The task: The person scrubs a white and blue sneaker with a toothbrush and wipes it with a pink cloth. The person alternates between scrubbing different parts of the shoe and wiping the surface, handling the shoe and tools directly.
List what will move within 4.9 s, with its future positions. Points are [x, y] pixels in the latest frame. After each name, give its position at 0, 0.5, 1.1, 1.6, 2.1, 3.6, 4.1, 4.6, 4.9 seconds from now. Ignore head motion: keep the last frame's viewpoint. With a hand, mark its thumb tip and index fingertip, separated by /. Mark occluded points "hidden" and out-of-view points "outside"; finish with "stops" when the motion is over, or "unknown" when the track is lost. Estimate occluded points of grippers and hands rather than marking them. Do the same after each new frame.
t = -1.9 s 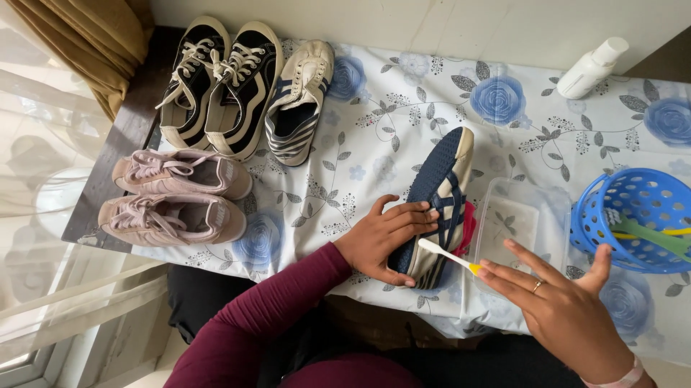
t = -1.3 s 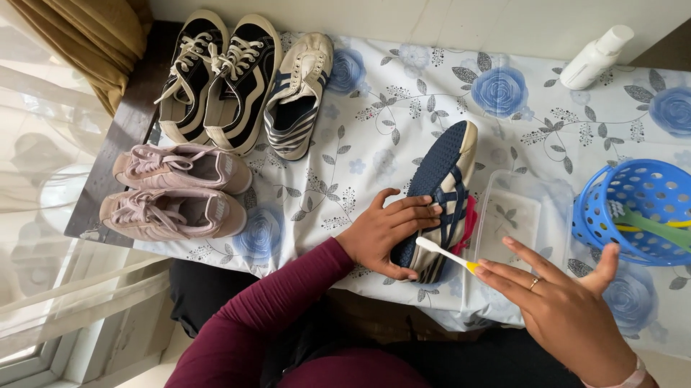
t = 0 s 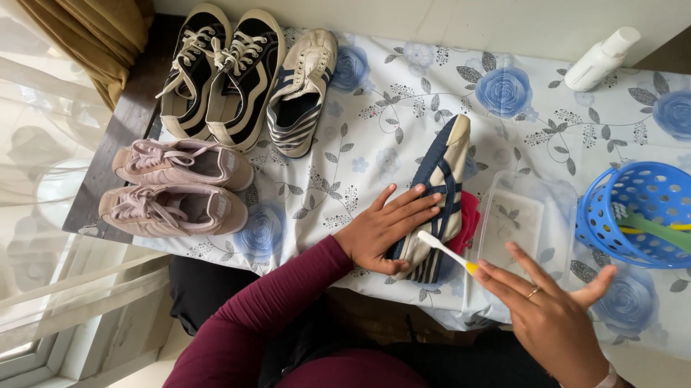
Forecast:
white and yellow toothbrush: [453, 255] [456, 253] [456, 248] [455, 244] [455, 249] [531, 226] [528, 224] [531, 220] [522, 222]
left hand: [410, 265]/[435, 210] [413, 266]/[437, 210] [416, 270]/[438, 209] [415, 278]/[437, 209] [415, 274]/[437, 209] [433, 275]/[445, 210] [434, 273]/[446, 210] [433, 272]/[445, 211] [431, 267]/[444, 210]
right hand: [507, 295]/[477, 271] [508, 292]/[474, 273] [507, 288]/[474, 267] [507, 283]/[473, 262] [513, 287]/[478, 265] [567, 294]/[547, 249] [563, 293]/[542, 244] [555, 289]/[545, 240] [555, 291]/[538, 238]

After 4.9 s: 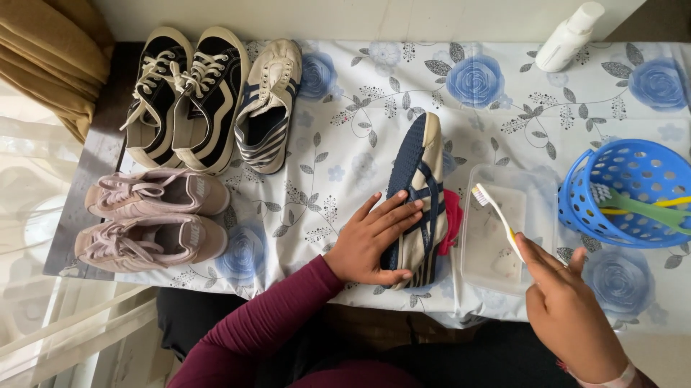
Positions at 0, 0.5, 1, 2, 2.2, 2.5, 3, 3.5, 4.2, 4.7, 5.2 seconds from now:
white and yellow toothbrush: [502, 219] [441, 266] [445, 245] [443, 250] [443, 254] [442, 254] [437, 248] [434, 245] [438, 267] [439, 260] [432, 274]
left hand: [412, 276]/[420, 215] [402, 278]/[410, 216] [402, 279]/[414, 217] [403, 278]/[413, 214] [402, 278]/[412, 214] [402, 278]/[413, 214] [401, 278]/[411, 213] [403, 281]/[411, 213] [401, 284]/[411, 213] [393, 303]/[412, 217] [396, 294]/[407, 218]
right hand: [542, 287]/[519, 234] [497, 300]/[469, 276] [498, 282]/[467, 259] [508, 281]/[465, 266] [512, 286]/[469, 267] [505, 291]/[466, 268] [498, 282]/[460, 262] [501, 270]/[456, 262] [509, 289]/[463, 278] [508, 285]/[462, 273] [505, 300]/[454, 284]

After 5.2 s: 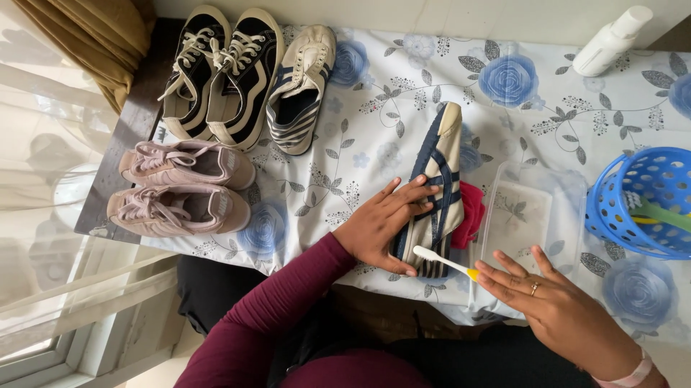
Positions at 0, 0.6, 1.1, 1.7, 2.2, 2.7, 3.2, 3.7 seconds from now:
white and yellow toothbrush: [452, 264] [451, 270] [462, 258] [459, 252] [455, 265] [462, 248] [459, 255] [453, 272]
right hand: [524, 296]/[474, 275] [520, 302]/[470, 283] [536, 300]/[481, 274] [527, 291]/[478, 269] [530, 298]/[475, 278] [533, 289]/[481, 261] [529, 293]/[477, 267] [525, 300]/[473, 279]

